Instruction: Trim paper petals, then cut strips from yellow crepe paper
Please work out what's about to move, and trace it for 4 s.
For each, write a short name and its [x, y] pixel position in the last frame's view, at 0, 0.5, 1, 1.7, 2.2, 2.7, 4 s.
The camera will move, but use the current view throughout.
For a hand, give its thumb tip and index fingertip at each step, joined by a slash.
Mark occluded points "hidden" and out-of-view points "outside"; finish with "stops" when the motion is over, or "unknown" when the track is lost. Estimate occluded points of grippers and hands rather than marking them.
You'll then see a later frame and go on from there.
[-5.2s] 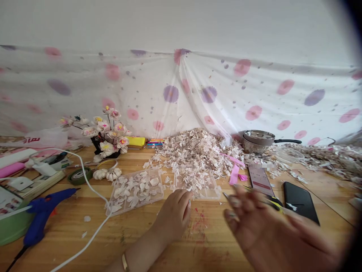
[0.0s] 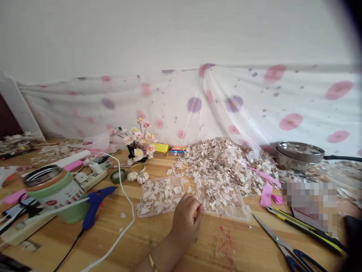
left hand: [201, 203]/[200, 214] [197, 201]/[198, 205] [181, 190]/[186, 183] [175, 186]/[172, 175] [165, 179]/[165, 174] [167, 176]/[171, 180] [189, 189]/[191, 188]

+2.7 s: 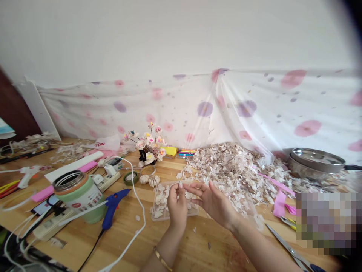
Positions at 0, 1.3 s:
left hand: [182, 184]/[184, 187] [205, 200]/[206, 198]
right hand: [208, 179]/[192, 187] [209, 201]/[207, 203]

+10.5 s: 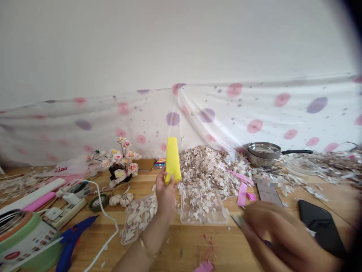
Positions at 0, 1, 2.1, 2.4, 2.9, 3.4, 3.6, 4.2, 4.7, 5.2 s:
yellow crepe paper roll: [173, 159] [201, 212] [204, 221] [208, 221] [206, 217] [207, 217] [206, 217] [232, 270] outside outside
left hand: [173, 175]/[168, 174] [211, 233]/[204, 217] [187, 226]/[196, 223] [187, 223]/[188, 210] [187, 227]/[185, 210] [186, 222]/[186, 212] [179, 216]/[182, 211] [185, 263]/[192, 271] [193, 258]/[197, 270] [194, 264]/outside
right hand: [240, 231]/[249, 237] [201, 240]/[200, 208] [228, 204]/[222, 201] [235, 203]/[230, 200] [242, 199]/[236, 198] [248, 199]/[240, 199] [244, 200]/[240, 206] [261, 227]/[256, 224] [257, 244]/[253, 253] [224, 266]/[211, 263]

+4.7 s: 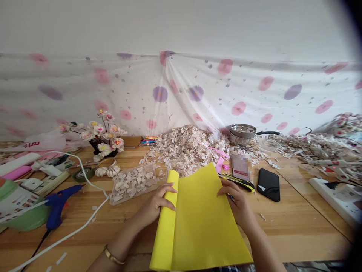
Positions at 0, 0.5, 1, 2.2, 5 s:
yellow crepe paper roll: [195, 221] [185, 221] [191, 231] [195, 241] [187, 227]
left hand: [173, 204]/[175, 211] [174, 209]/[179, 214] [181, 208]/[191, 217] [177, 224]/[179, 209] [179, 191]/[185, 183]
right hand: [222, 191]/[218, 198] [197, 208]/[187, 208] [209, 217]/[201, 219] [183, 247]/[184, 207] outside/[204, 241]

